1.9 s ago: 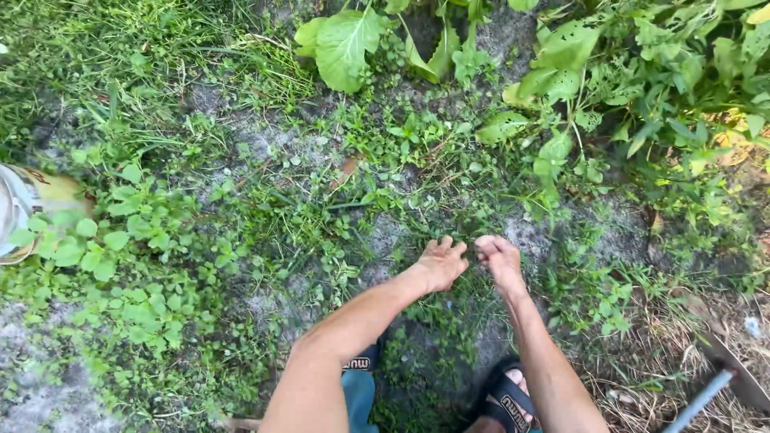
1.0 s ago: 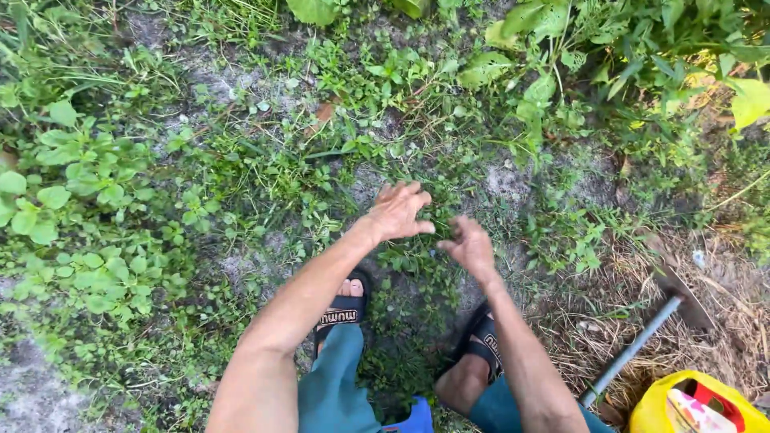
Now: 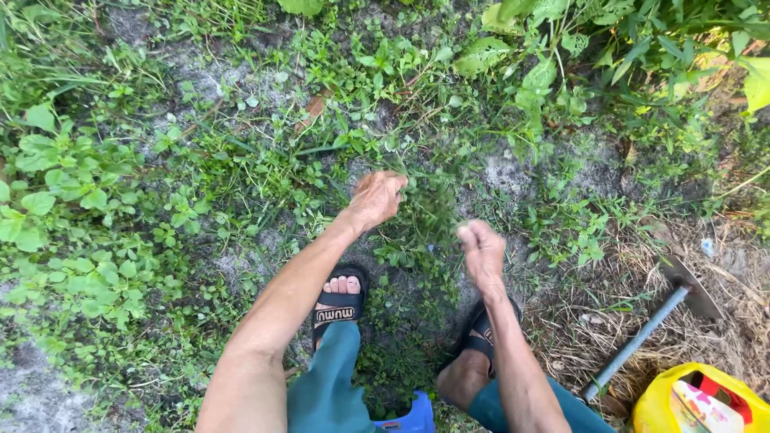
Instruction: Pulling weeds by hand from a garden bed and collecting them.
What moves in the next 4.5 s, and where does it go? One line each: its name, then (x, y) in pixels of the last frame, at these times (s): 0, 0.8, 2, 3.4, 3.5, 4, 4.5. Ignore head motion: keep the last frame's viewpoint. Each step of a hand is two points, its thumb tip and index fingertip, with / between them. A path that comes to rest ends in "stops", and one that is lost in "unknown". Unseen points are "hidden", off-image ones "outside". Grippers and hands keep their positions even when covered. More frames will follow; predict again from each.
bunch of green weeds: hidden (482, 195) (469, 146) (457, 150) (460, 160) (496, 175) (450, 181)
left hand: (395, 196)/(405, 192) (421, 225)/(436, 211) (434, 191)/(453, 168) (422, 159)/(436, 147) (421, 162)/(437, 146) (444, 173)/(452, 161) (424, 175)/(433, 171)
right hand: (460, 228)/(456, 231) (481, 200)/(479, 202) (476, 147)/(474, 149) (445, 170)/(452, 164) (453, 165)/(452, 168) (489, 178)/(488, 179) (450, 193)/(442, 185)

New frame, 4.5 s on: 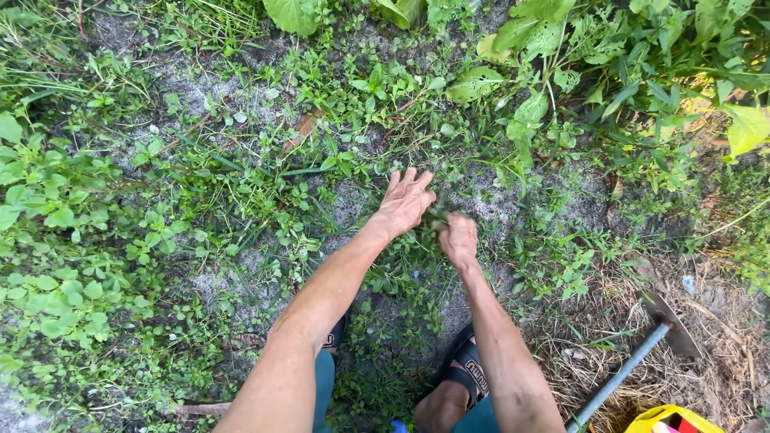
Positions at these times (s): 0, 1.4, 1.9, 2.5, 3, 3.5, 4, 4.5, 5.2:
bunch of green weeds: (440, 214) (450, 207) (457, 210) (438, 224) (455, 217) (443, 215) (436, 219) (530, 226) (499, 222)
left hand: (414, 210)/(424, 205) (427, 229)/(435, 223) (410, 249)/(424, 222) (404, 232)/(418, 221) (414, 221)/(422, 213) (410, 239)/(411, 230) (424, 232)/(424, 224) (423, 253)/(427, 241) (418, 270)/(433, 258)
right hand: (440, 227)/(432, 218) (453, 207)/(448, 207) (467, 230)/(458, 231) (432, 225)/(431, 220) (446, 231)/(450, 218) (449, 232)/(443, 225) (423, 240)/(422, 231) (517, 232)/(505, 241) (487, 235)/(489, 231)

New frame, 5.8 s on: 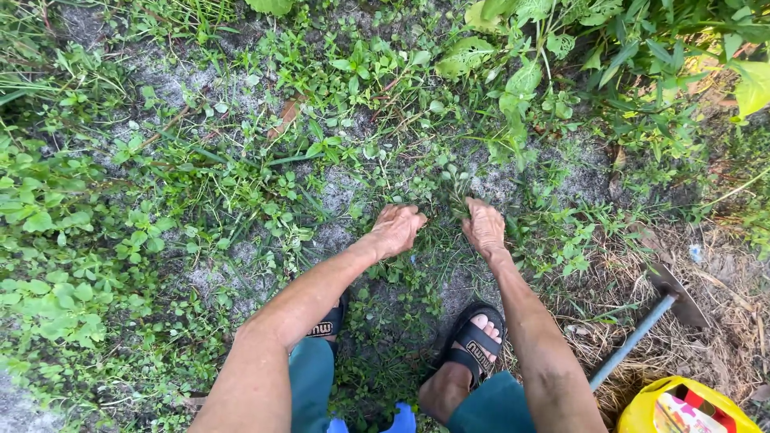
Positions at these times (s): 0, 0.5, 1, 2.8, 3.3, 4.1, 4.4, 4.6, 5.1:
bunch of green weeds: (458, 192) (443, 208) (457, 199) (444, 200) (466, 192) (440, 188) (411, 213) (426, 211) (412, 191)
left hand: (409, 234)/(421, 225) (410, 234)/(414, 226) (397, 234)/(399, 228) (399, 236)/(399, 231) (402, 246)/(401, 237) (395, 206)/(397, 208) (391, 195)/(394, 195) (388, 189)/(392, 189) (402, 191)/(406, 189)
right hand: (458, 218)/(460, 204) (421, 234)/(444, 233) (448, 215)/(447, 209) (436, 222)/(429, 209) (466, 217)/(464, 209) (438, 201)/(436, 194) (417, 241)/(405, 230) (432, 223)/(422, 212) (400, 205)/(404, 195)

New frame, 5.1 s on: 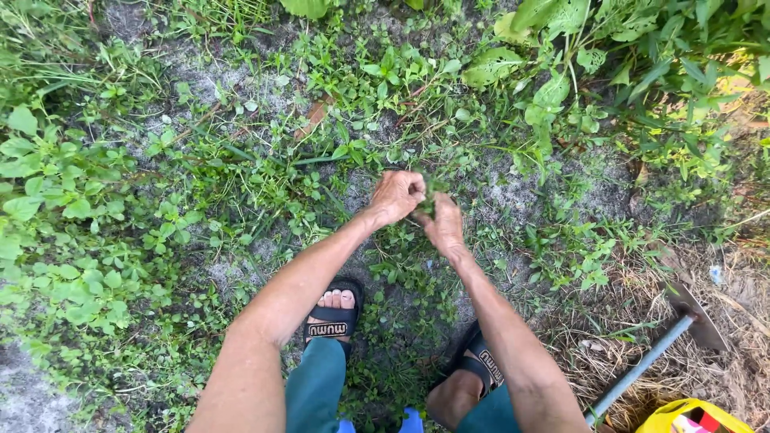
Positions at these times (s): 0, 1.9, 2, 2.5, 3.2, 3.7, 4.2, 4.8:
bunch of green weeds: (430, 196) (460, 192) (475, 197) (408, 203) (410, 212) (410, 202) (439, 228) (403, 218)
left hand: (420, 196)/(423, 195) (376, 227)/(386, 218) (378, 228)/(387, 217) (388, 212)/(394, 199) (393, 198)/(398, 196) (401, 199)/(405, 199) (397, 200)/(402, 200) (380, 256)/(389, 251)
right hand: (417, 210)/(421, 200) (456, 204)/(457, 206) (467, 204)/(470, 199) (409, 219)/(408, 208) (409, 233)/(410, 215) (395, 212)/(392, 209) (451, 231)/(445, 225) (406, 232)/(407, 219)

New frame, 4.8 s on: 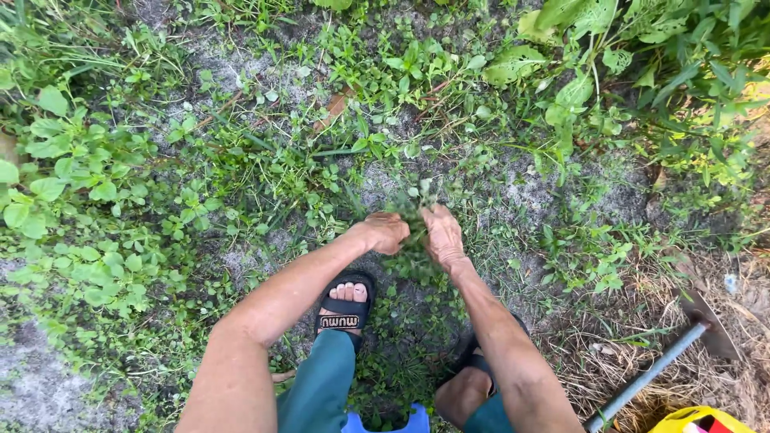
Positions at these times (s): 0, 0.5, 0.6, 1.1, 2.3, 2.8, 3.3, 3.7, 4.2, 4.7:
bunch of green weeds: (417, 213) (439, 217) (416, 212) (463, 213) (430, 216) (527, 213) (418, 211) (501, 224) (407, 211) (414, 220)
left hand: (393, 249)/(402, 245) (401, 208)/(403, 216) (402, 210)/(406, 217) (398, 238)/(415, 235) (388, 209)/(386, 195) (390, 208)/(388, 197) (388, 202)/(380, 204) (390, 203)/(380, 203) (388, 201)/(376, 202) (388, 197)/(377, 199)
right hand: (420, 227)/(421, 214) (423, 238)/(427, 219) (401, 229)/(406, 211) (460, 228)/(460, 214) (448, 239)/(442, 228) (511, 212)/(514, 206) (429, 239)/(432, 224) (492, 241)/(488, 242) (418, 216)/(412, 201) (420, 237)/(419, 218)

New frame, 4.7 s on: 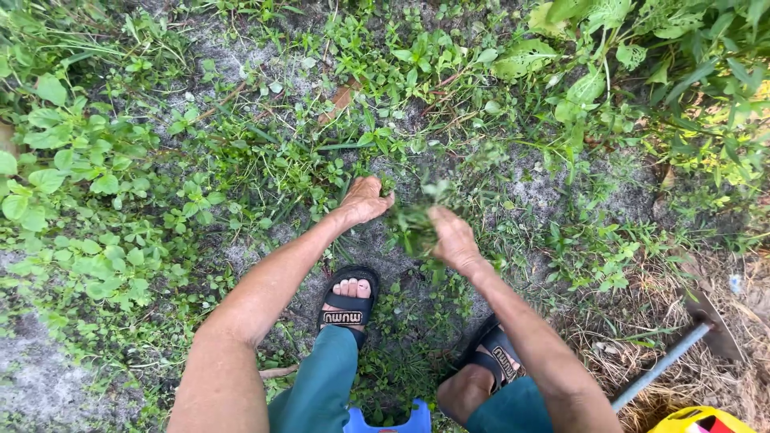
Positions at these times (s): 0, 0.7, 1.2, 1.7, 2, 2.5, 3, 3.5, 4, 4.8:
bunch of green weeds: (417, 220) (410, 209) (467, 202) (426, 216) (398, 221) (468, 191) (399, 223) (422, 230) (506, 198) (506, 210)
left hand: (391, 196)/(379, 198) (405, 195)/(402, 194) (390, 210)/(393, 196) (366, 208)/(371, 207) (376, 204)/(379, 204) (387, 207)/(389, 209) (373, 213)/(381, 214) (398, 229)/(396, 232) (406, 227)/(405, 230) (411, 230)/(411, 233)
right hand: (423, 238)/(423, 219) (409, 204)/(403, 195) (451, 209)/(452, 205) (429, 236)/(427, 211) (416, 235)/(408, 222) (456, 213)/(454, 201) (410, 242)/(399, 222) (424, 253)/(431, 244) (495, 212)/(494, 203) (501, 215)/(506, 205)

